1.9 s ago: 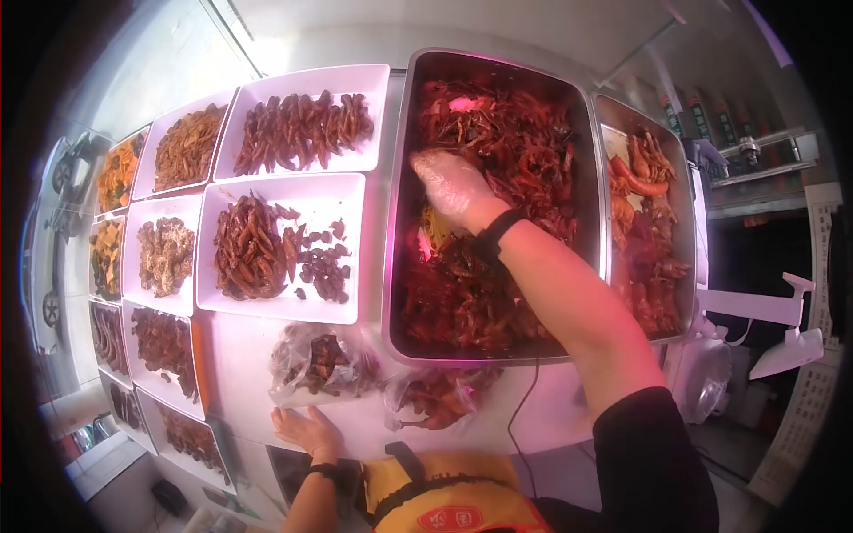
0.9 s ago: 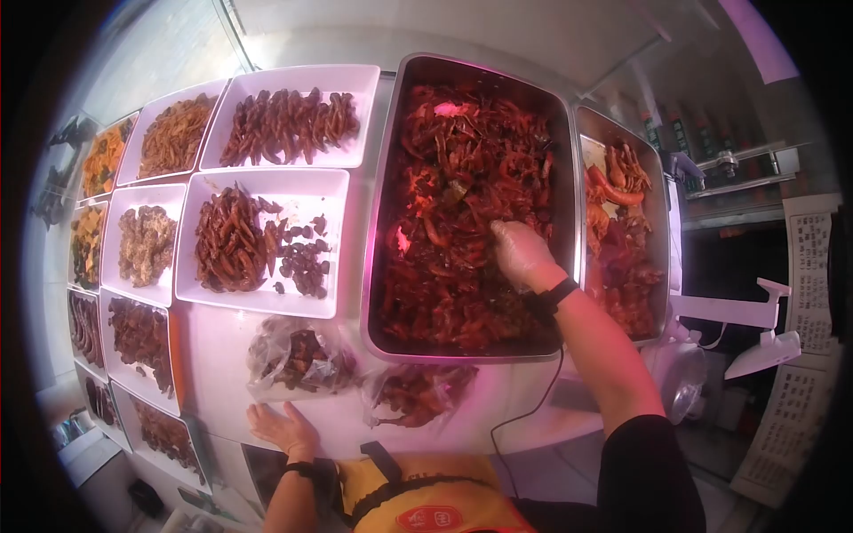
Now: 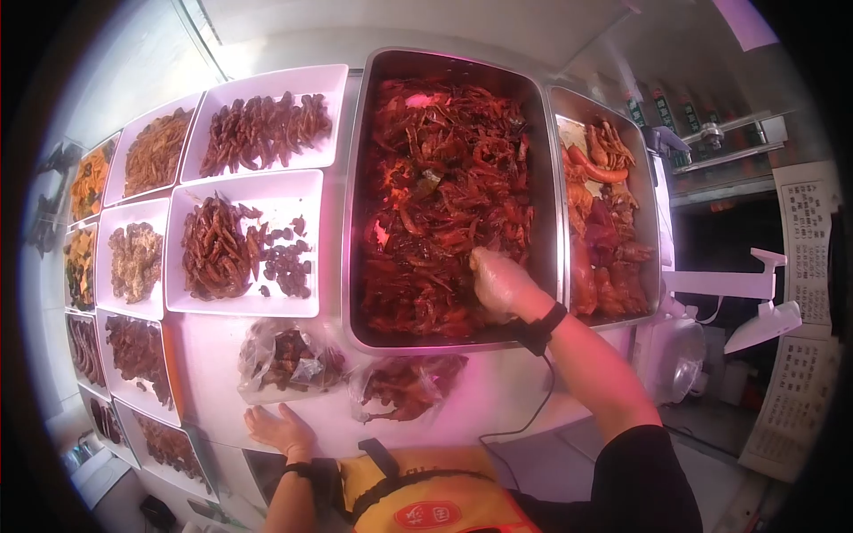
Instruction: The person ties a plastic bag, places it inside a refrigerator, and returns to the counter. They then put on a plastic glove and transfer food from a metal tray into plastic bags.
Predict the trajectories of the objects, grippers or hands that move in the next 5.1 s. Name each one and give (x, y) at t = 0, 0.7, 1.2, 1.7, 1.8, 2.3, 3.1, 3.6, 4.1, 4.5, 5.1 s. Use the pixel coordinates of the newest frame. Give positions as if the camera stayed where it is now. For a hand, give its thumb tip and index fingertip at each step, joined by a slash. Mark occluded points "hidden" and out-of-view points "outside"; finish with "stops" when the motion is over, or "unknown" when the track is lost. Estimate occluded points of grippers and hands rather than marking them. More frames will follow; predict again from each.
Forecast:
handful of braised meat chunks: hidden hidden hidden hidden hidden hidden hidden hidden hidden (431, 227) (452, 240)
right hand: (479, 276)/(476, 264) (456, 201)/(455, 188) (499, 274)/(476, 263) (439, 225)/(431, 205) (436, 262)/(414, 243) (504, 251)/(491, 238) (479, 248)/(471, 247) (445, 249)/(445, 238) (446, 182)/(436, 172) (437, 246)/(428, 245) (483, 154)/(490, 162)

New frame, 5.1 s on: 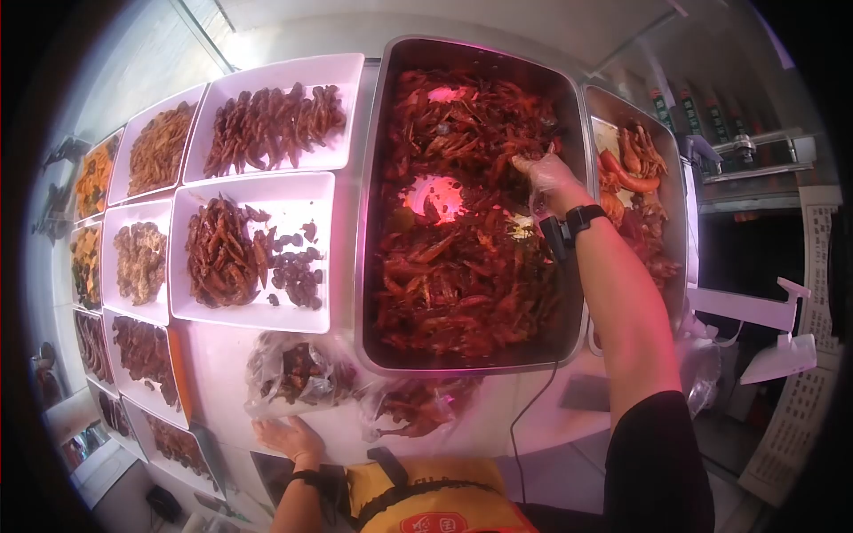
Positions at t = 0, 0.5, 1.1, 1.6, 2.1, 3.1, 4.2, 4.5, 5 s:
clear plastic bag of reddish meat: (418, 406) (418, 406) (418, 406) (418, 406) (418, 406) (418, 406) (418, 406) (417, 408) (402, 411)
handful of braised meat chunks: (477, 257) (497, 270) (504, 241) (510, 213) (402, 165) (481, 165) (513, 214) (507, 356) (401, 445)
left hand: (290, 417)/(263, 418) (289, 416)/(263, 416) (289, 415)/(262, 417) (290, 417)/(262, 417) (289, 416)/(262, 419) (290, 419)/(262, 417) (382, 434)/(356, 416) (363, 419)/(358, 419) (338, 437)/(334, 431)
right hand: (513, 159)/(520, 166) (496, 286)/(489, 264) (410, 174)/(425, 175) (502, 237)/(498, 223) (410, 183)/(417, 180) (482, 180)/(477, 170) (500, 211)/(503, 200) (473, 370)/(480, 357) (391, 450)/(401, 439)

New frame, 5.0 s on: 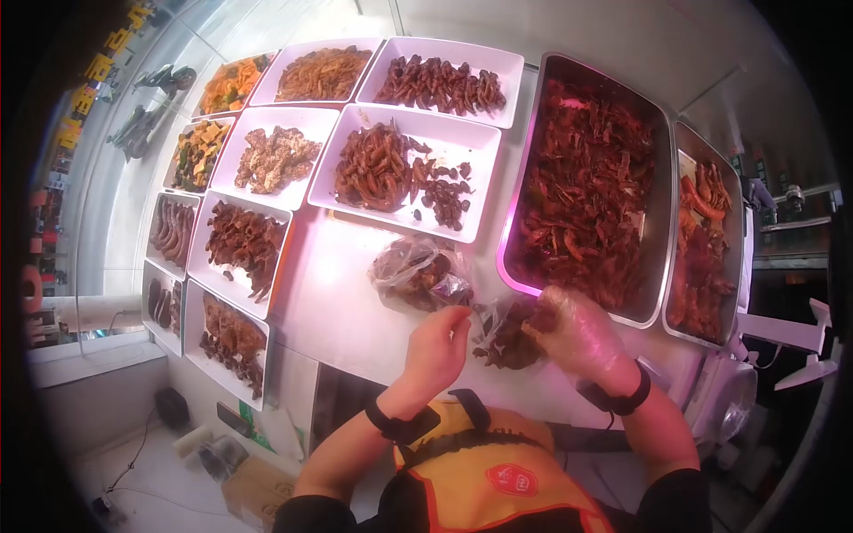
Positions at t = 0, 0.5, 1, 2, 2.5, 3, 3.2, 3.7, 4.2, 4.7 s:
handful of braised meat chunks: (542, 317) (402, 260) hidden hidden hidden hidden hidden hidden hidden hidden
braised wing piece: hidden hidden hidden (611, 156) (495, 97) (494, 90) stops
left hand: (470, 320)/(468, 314) (387, 249)/(392, 244) (381, 272)/(383, 264) (348, 277)/(333, 270) (346, 279)/(330, 275) (346, 277)/(328, 274) (351, 287)/(335, 287) (349, 293)/(341, 301) (349, 294)/(345, 304) (352, 300)/(348, 305)
right hand: (534, 319)/(542, 312) (411, 281)/(419, 275) (554, 194)/(552, 192) (601, 136)/(603, 134) (459, 80)/(457, 82) (602, 130)/(599, 135) (625, 141)/(627, 136) (602, 155)/(594, 139) (589, 163)/(593, 140) (621, 154)/(616, 133)

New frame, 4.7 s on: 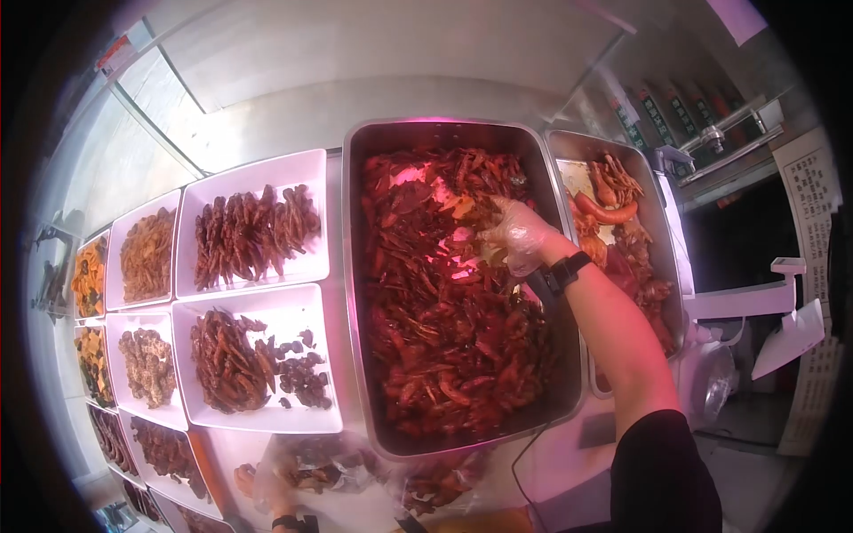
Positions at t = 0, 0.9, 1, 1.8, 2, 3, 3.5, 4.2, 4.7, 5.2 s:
clear plastic bag of dark meat chunks: (321, 466) (321, 466) (321, 466) (321, 466) (321, 466) (321, 466) (297, 475) (310, 466) stops
small braised meat chunk: hidden hidden hidden hidden (433, 193) (517, 316) hidden hidden hidden hidden
left hand: (282, 471)/(281, 476) (281, 471)/(280, 474) (280, 469)/(279, 472) (278, 458)/(275, 460) (276, 459)/(273, 461) (339, 528)/(330, 529) (248, 502)/(250, 489) (253, 500)/(251, 492) (278, 468)/(263, 472) (282, 470)/(259, 471)
right hand: (481, 236)/(468, 206) (436, 193)/(437, 157) (423, 219)/(405, 183) (402, 210)/(394, 196) (436, 210)/(430, 199) (492, 323)/(493, 315) (298, 522)/(292, 515) (505, 257)/(509, 241) (387, 216)/(375, 186) (500, 191)/(510, 172)

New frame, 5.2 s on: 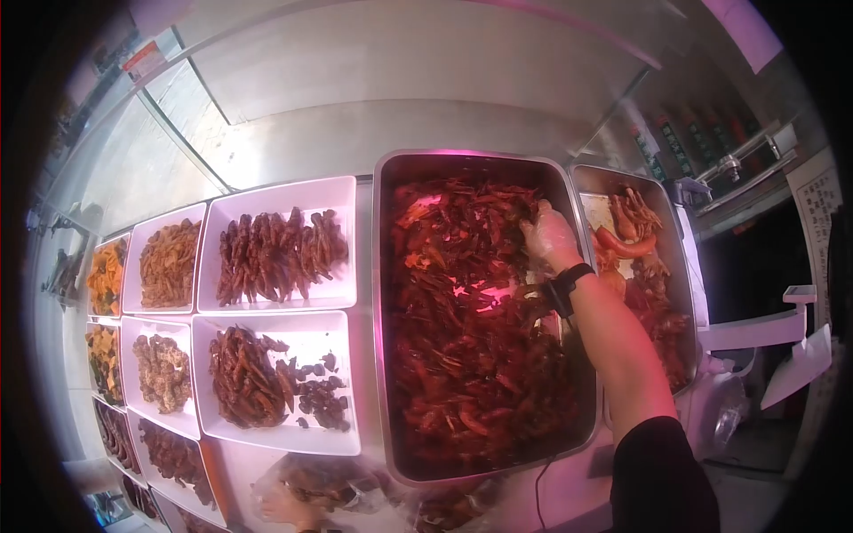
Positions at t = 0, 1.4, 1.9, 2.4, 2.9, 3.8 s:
left hand: (292, 486)/(268, 485) (278, 479)/(263, 484) (307, 486)/(274, 482) (316, 486)/(288, 478) (279, 481)/(259, 483) (289, 483)/(265, 486)
right hand: (525, 226)/(536, 207) (426, 323)/(411, 271) (515, 229)/(523, 217) (521, 265)/(527, 254) (394, 273)/(401, 260) (396, 335)/(404, 297)

